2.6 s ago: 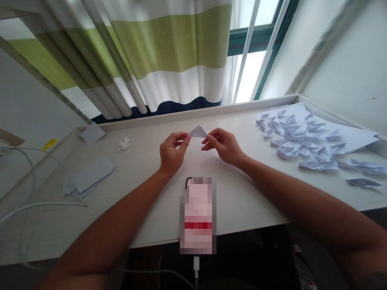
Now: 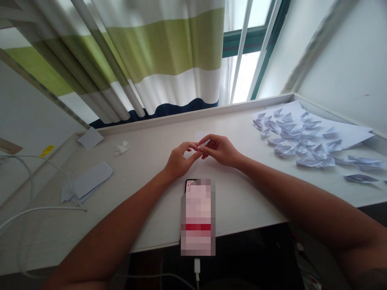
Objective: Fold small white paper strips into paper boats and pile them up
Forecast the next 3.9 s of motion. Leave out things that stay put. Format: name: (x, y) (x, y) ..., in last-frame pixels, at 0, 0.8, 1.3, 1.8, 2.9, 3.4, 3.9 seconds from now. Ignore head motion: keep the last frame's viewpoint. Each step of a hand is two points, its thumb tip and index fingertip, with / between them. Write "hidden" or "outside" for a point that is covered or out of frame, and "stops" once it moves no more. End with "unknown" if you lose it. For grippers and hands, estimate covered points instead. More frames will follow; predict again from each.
left hand: (202, 153)/(200, 150) (203, 153)/(199, 143) (203, 154)/(199, 141) (201, 151)/(198, 139) (197, 149)/(196, 150) (196, 146)/(193, 146) (195, 140)/(190, 142)
right hand: (197, 149)/(200, 146) (198, 150)/(193, 143) (198, 150)/(193, 146) (199, 150)/(193, 145) (198, 146)/(198, 148) (197, 145)/(196, 146) (199, 144)/(192, 143)

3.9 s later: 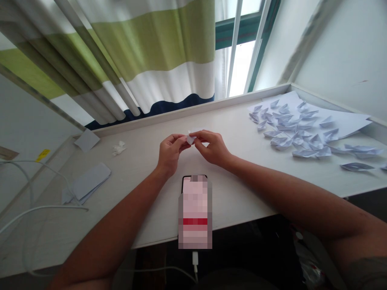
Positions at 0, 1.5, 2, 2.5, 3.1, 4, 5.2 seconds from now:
left hand: (189, 137)/(185, 139) (195, 139)/(189, 138) (201, 143)/(196, 146) (194, 141)/(186, 138) (192, 142)/(189, 136) (195, 143)/(191, 140) (192, 139)/(188, 137)
right hand: (194, 140)/(187, 140) (195, 133)/(198, 137) (192, 137)/(197, 142) (193, 146)/(188, 140) (193, 143)/(194, 142) stops

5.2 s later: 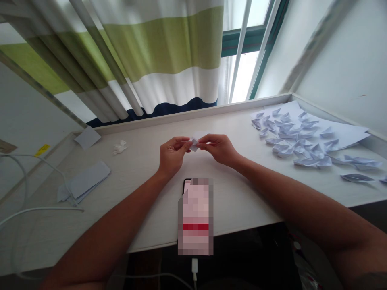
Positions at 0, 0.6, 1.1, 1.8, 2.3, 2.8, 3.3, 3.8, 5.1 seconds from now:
left hand: (196, 142)/(191, 140) (199, 146)/(194, 145) (200, 146)/(193, 138) (196, 146)/(194, 141) (198, 145)/(194, 141) (196, 146)/(197, 144) (200, 148)/(196, 145) (201, 148)/(198, 147) (201, 147)/(200, 146)

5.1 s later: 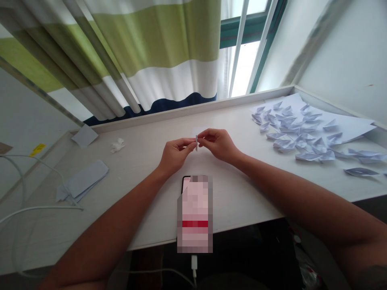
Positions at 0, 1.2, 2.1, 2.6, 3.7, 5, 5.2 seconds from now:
left hand: (200, 144)/(198, 142) (197, 144)/(197, 137) (193, 137)/(190, 137) (198, 140)/(193, 136) (190, 136)/(190, 134) (197, 143)/(191, 140) (198, 143)/(192, 137)
right hand: (193, 141)/(197, 142) (195, 144)/(195, 148) (193, 140)/(187, 140) (190, 139)/(193, 136) (194, 134)/(198, 137) stops

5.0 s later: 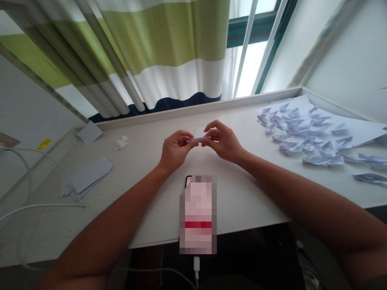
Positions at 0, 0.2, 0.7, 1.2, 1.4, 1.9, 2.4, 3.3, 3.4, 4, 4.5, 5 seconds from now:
white folded paper boat: (199, 140) (197, 140) (201, 142) (200, 137) (197, 138) (201, 142) (200, 145) (200, 148) stops
left hand: (202, 142)/(196, 139) (203, 143)/(196, 136) (202, 141)/(198, 143) (199, 139)/(196, 139) (200, 140)/(199, 137) (203, 143)/(200, 141) (199, 146)/(198, 149) (198, 148)/(200, 153) (198, 147)/(200, 152) (198, 146)/(200, 150) (198, 144)/(200, 150) (199, 142)/(199, 147)
right hand: (197, 141)/(204, 136) (197, 142)/(202, 136) (198, 142)/(201, 140) (202, 130)/(201, 136) (199, 134)/(198, 135) (200, 143)/(197, 136) (202, 148)/(197, 139) (200, 151)/(194, 143) (200, 150)/(195, 144) (200, 144)/(199, 147) (199, 143)/(199, 147) (198, 142)/(200, 143)

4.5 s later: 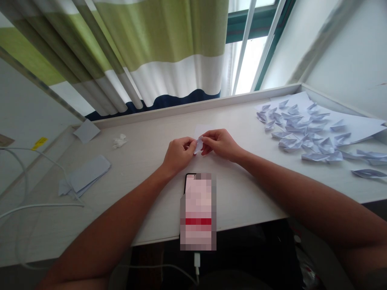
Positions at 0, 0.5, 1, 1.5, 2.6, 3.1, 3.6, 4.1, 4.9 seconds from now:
white folded paper boat: (199, 145) (197, 146) (201, 135) (314, 142) outside hidden hidden hidden hidden
small flat white paper sheet: hidden hidden hidden hidden hidden (82, 186) (81, 178) (71, 182) (131, 140)
left hand: (198, 142)/(200, 148) (198, 140)/(199, 145) (195, 133)/(196, 131) (270, 147)/(272, 149) (195, 142)/(197, 147) (74, 196)/(82, 184) (80, 195)/(90, 186) (72, 192)/(83, 191) (120, 146)/(121, 141)
right hand: (199, 140)/(199, 144) (197, 140)/(200, 140) (206, 132)/(209, 133) (302, 148)/(296, 149) (252, 165)/(252, 168) (98, 185)/(88, 181) (89, 185)/(93, 186) (78, 188)/(81, 186) (122, 130)/(134, 128)

